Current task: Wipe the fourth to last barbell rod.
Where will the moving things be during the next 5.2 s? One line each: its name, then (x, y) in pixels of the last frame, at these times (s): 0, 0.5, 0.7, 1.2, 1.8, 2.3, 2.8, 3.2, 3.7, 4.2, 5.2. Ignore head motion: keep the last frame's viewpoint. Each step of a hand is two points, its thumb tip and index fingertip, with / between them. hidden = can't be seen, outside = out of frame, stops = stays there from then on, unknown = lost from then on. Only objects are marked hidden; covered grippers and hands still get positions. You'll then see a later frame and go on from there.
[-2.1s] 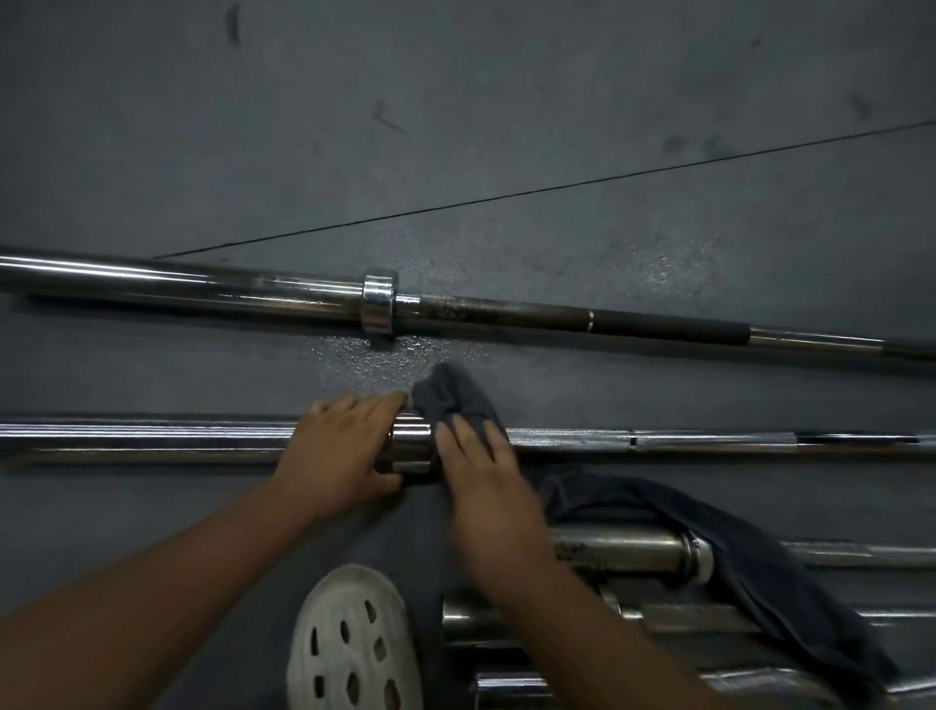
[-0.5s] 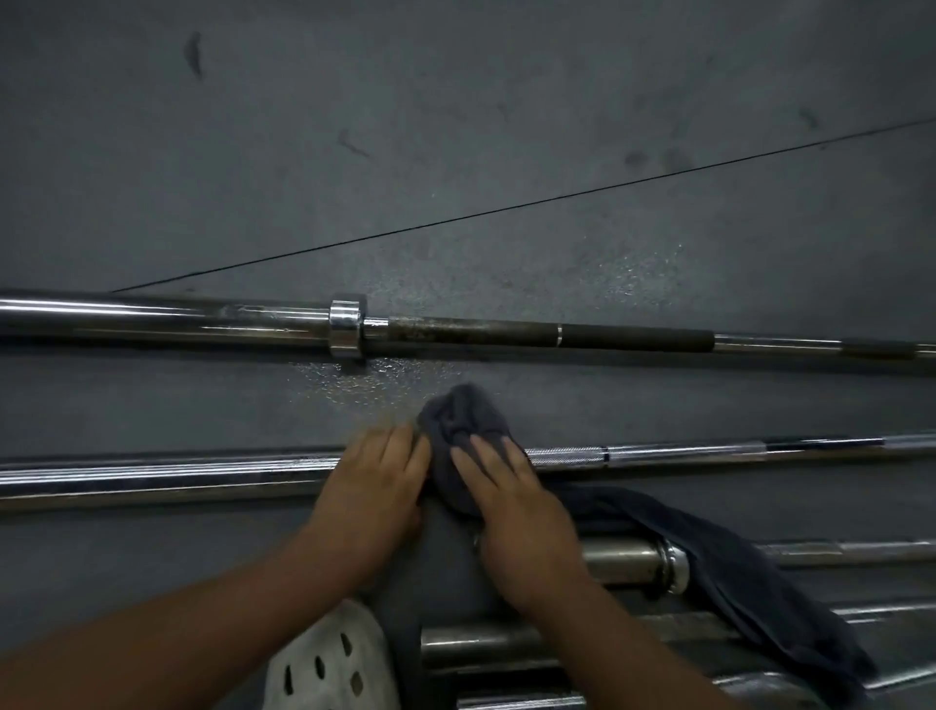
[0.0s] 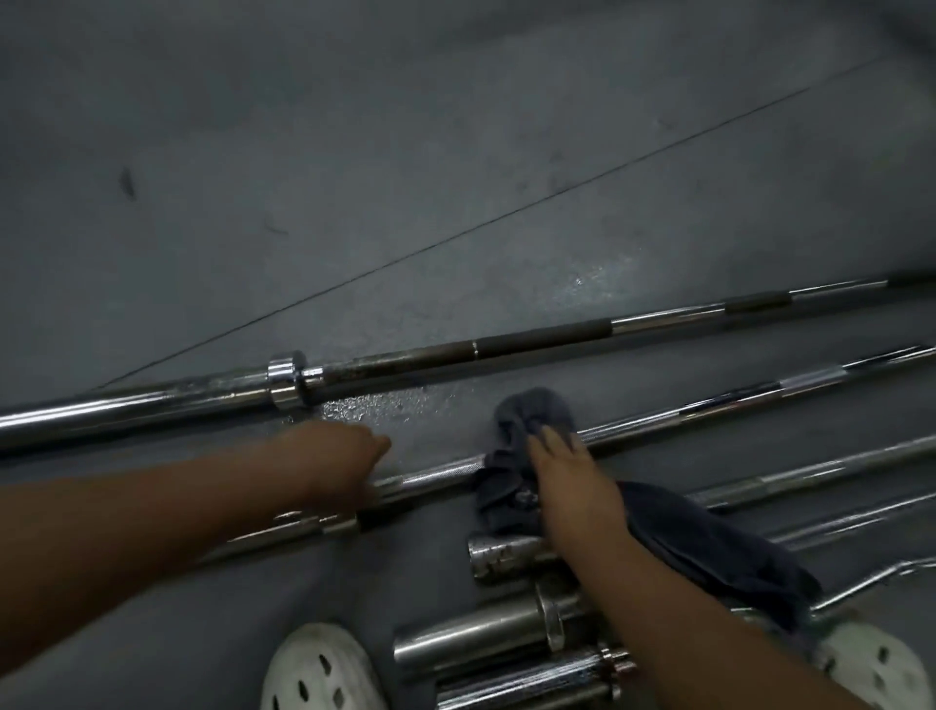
dark blue-grey towel: (526, 468) (571, 460) (623, 479) outside (845, 550) (728, 484) (774, 437) (799, 412) (882, 439) outside outside
left hand: (382, 485)/(382, 446) (444, 462)/(441, 417) (518, 519)/(499, 450) outside/(724, 655) (716, 553)/(673, 501) (698, 450)/(663, 387) (718, 449)/(668, 408) (759, 444)/(721, 390) (863, 467)/(820, 398) outside (908, 397)/(869, 350)
right hand: (544, 490)/(528, 427) (603, 482)/(570, 410) (657, 507)/(625, 418) outside (886, 537)/(863, 455) (718, 448)/(691, 397) (793, 417)/(779, 361) (843, 417)/(832, 356) (931, 434)/outside outside outside

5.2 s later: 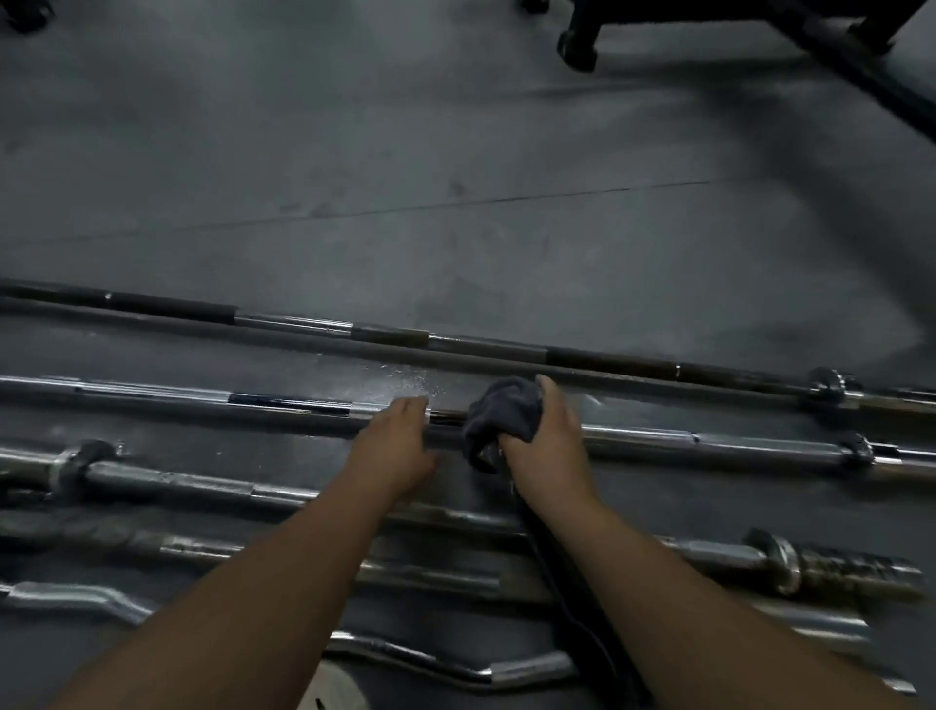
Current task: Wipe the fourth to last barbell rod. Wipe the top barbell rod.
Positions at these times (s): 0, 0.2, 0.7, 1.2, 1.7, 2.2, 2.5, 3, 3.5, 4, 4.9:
dark blue-grey towel: (505, 439) (477, 421) (589, 464) (718, 490) (692, 485) (708, 482) (791, 489) outside outside (920, 417) (782, 398)
long all-chrome barbell: (392, 413) (384, 414) (386, 418) (395, 409) (390, 419) (390, 431) (386, 439) stops
left hand: (434, 450)/(425, 394) (442, 454)/(443, 399) (504, 469)/(506, 423) (590, 474)/(588, 420) (597, 455)/(590, 435) (602, 486)/(589, 446) (685, 537)/(671, 476) outside outside (849, 385)/(826, 333) (736, 448)/(711, 410)
right hand: (501, 434)/(529, 380) (479, 440)/(457, 400) (613, 443)/(610, 420) (758, 467)/(757, 443) (740, 481)/(732, 456) (741, 479)/(725, 453) (816, 494)/(803, 453) outside outside outside (773, 376)/(760, 361)

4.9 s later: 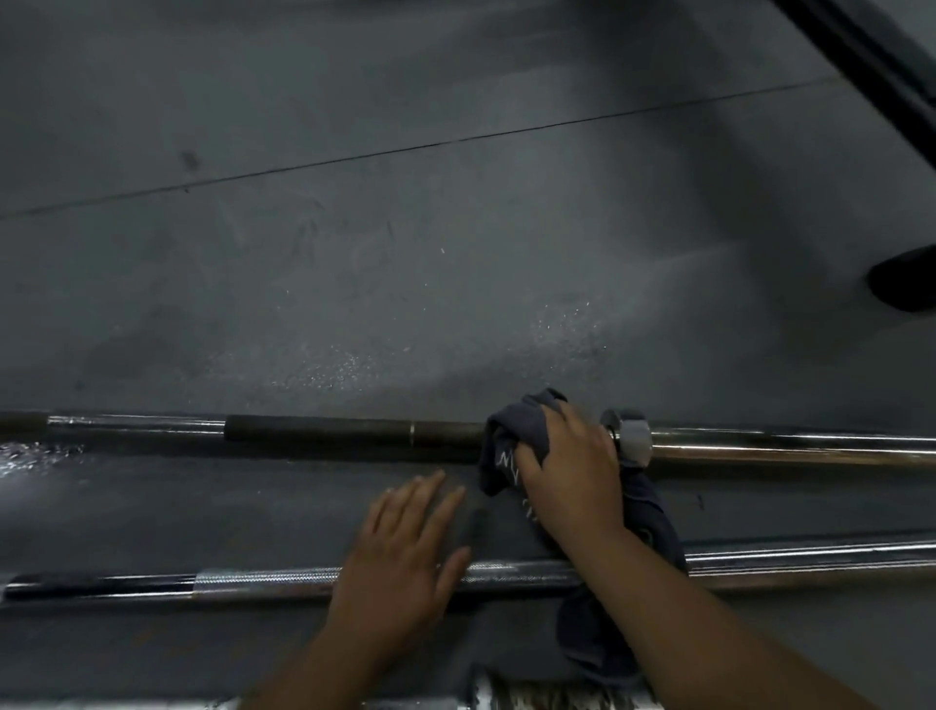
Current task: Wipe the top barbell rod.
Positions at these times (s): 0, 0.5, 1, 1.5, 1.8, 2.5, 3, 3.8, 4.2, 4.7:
dark blue-grey towel: (541, 468) (543, 480) (564, 471) (544, 475) (549, 478) (553, 489) (548, 497) (557, 483) (542, 475) (535, 475)
long barbell with dark grip bands: (26, 426) (26, 426) (28, 422) (61, 422) (50, 436) (64, 446) (59, 457) (60, 442) (24, 434) outside
left hand: (465, 552)/(453, 489) (468, 610)/(460, 537) (437, 490)/(421, 422) (447, 451)/(416, 435) (421, 479)/(411, 452) (403, 476)/(396, 457) (388, 481)/(390, 451) (410, 491)/(408, 457) (404, 487)/(396, 460) (419, 472)/(428, 433)
right hand: (525, 444)/(532, 409) (533, 467)/(542, 424) (570, 482)/(584, 434) (556, 493)/(549, 447) (553, 505)/(568, 441) (565, 508)/(575, 436) (511, 497)/(520, 427) (540, 500)/(560, 429) (538, 495)/(555, 425) (509, 484)/(508, 412)

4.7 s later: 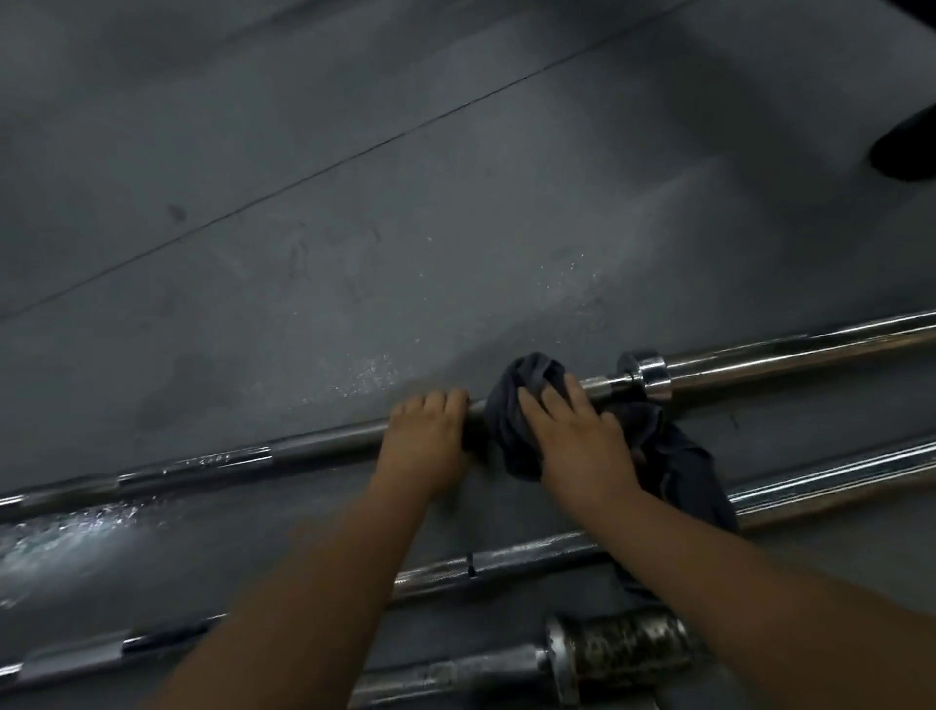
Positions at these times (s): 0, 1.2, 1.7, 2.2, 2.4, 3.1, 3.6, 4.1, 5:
dark blue-grey towel: (563, 432) (566, 434) (575, 428) (587, 436) (577, 438) (574, 437) (570, 428) (590, 434) (613, 440)
left hand: (454, 453)/(454, 415) (440, 446)/(439, 423) (430, 438)/(432, 415) (429, 444)/(428, 423) (436, 440)/(442, 431) (446, 440)/(438, 421) (452, 446)/(447, 427) (445, 444)/(438, 422) (453, 440)/(449, 417)
right hand: (540, 446)/(524, 378) (539, 444)/(518, 383) (577, 431)/(569, 365) (569, 440)/(569, 376) (535, 442)/(519, 385) (542, 446)/(525, 384) (562, 435)/(551, 367) (588, 446)/(586, 388) (548, 443)/(544, 390)

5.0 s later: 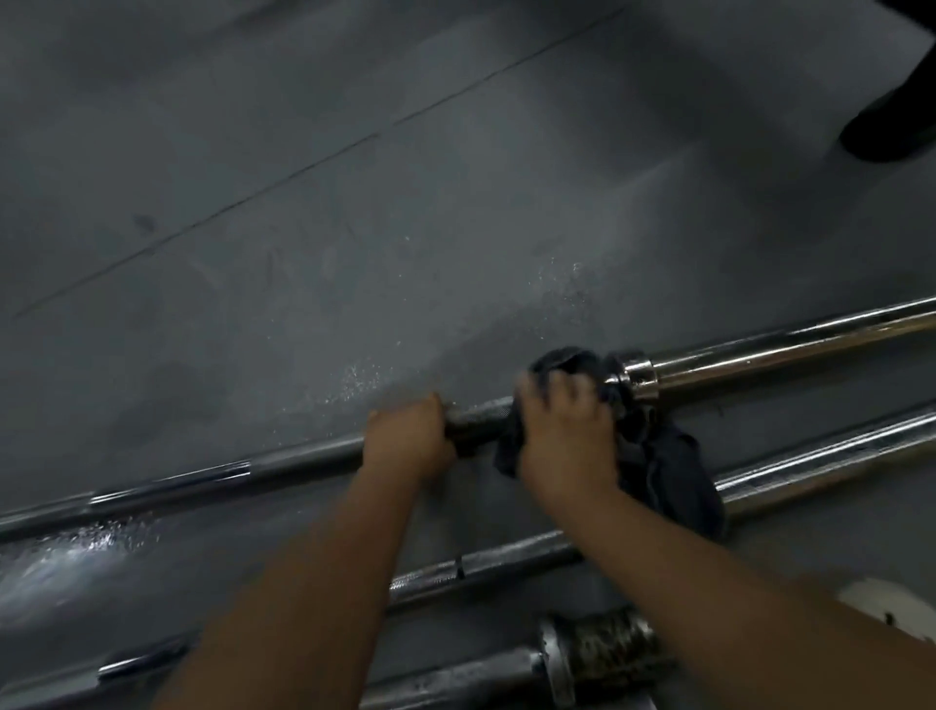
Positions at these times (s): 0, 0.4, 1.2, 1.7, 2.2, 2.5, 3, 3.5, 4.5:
dark blue-grey towel: (600, 432) (575, 446) (583, 432) (611, 431) (617, 433) (627, 426) (603, 430) (609, 419) outside
long barbell with dark grip bands: (47, 515) (73, 510) (114, 504) (156, 479) (196, 467) (205, 461) (196, 463) (151, 467) (52, 486)
left hand: (440, 440)/(435, 417) (442, 442)/(430, 429) (438, 437)/(430, 419) (438, 432)/(431, 414) (537, 418)/(538, 379) (534, 411)/(535, 379) (532, 398)/(531, 384) (493, 433)/(492, 393) outside
right hand: (535, 438)/(529, 385) (489, 451)/(468, 400) (579, 451)/(569, 386) (649, 411)/(642, 369) (647, 404)/(646, 342) (659, 394)/(663, 340) (615, 474)/(594, 396) (585, 421)/(567, 350) unknown

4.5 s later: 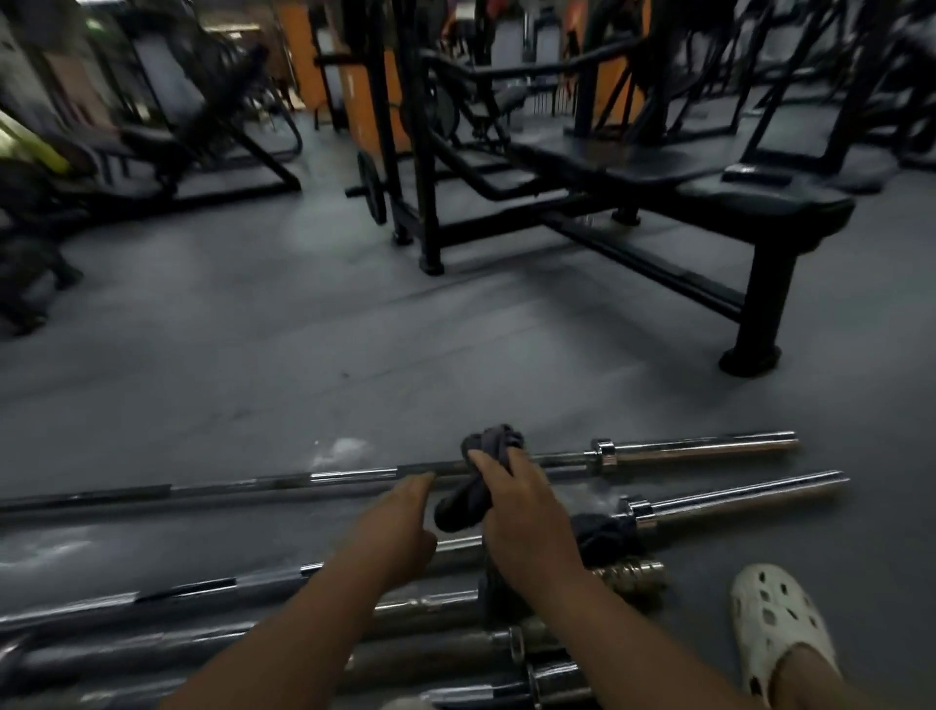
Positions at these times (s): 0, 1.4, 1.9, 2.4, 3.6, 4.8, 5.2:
dark blue-grey towel: (494, 505) (432, 544) (448, 536) (473, 525) (376, 512) (360, 512) (356, 513)
long barbell with dark grip bands: (285, 482) (285, 482) (285, 482) (283, 480) (272, 507) stops
left hand: (431, 530)/(432, 464) (292, 511)/(305, 466) (317, 510)/(328, 480) (304, 492)/(305, 471) (303, 514)/(285, 503) (310, 518)/(312, 516) (312, 517)/(314, 516)
right hand: (497, 499)/(475, 439) (438, 507)/(427, 461) (454, 510)/(461, 464) (474, 481)/(481, 450) (383, 512)/(380, 479) (369, 519)/(363, 477) (353, 515)/(355, 478)

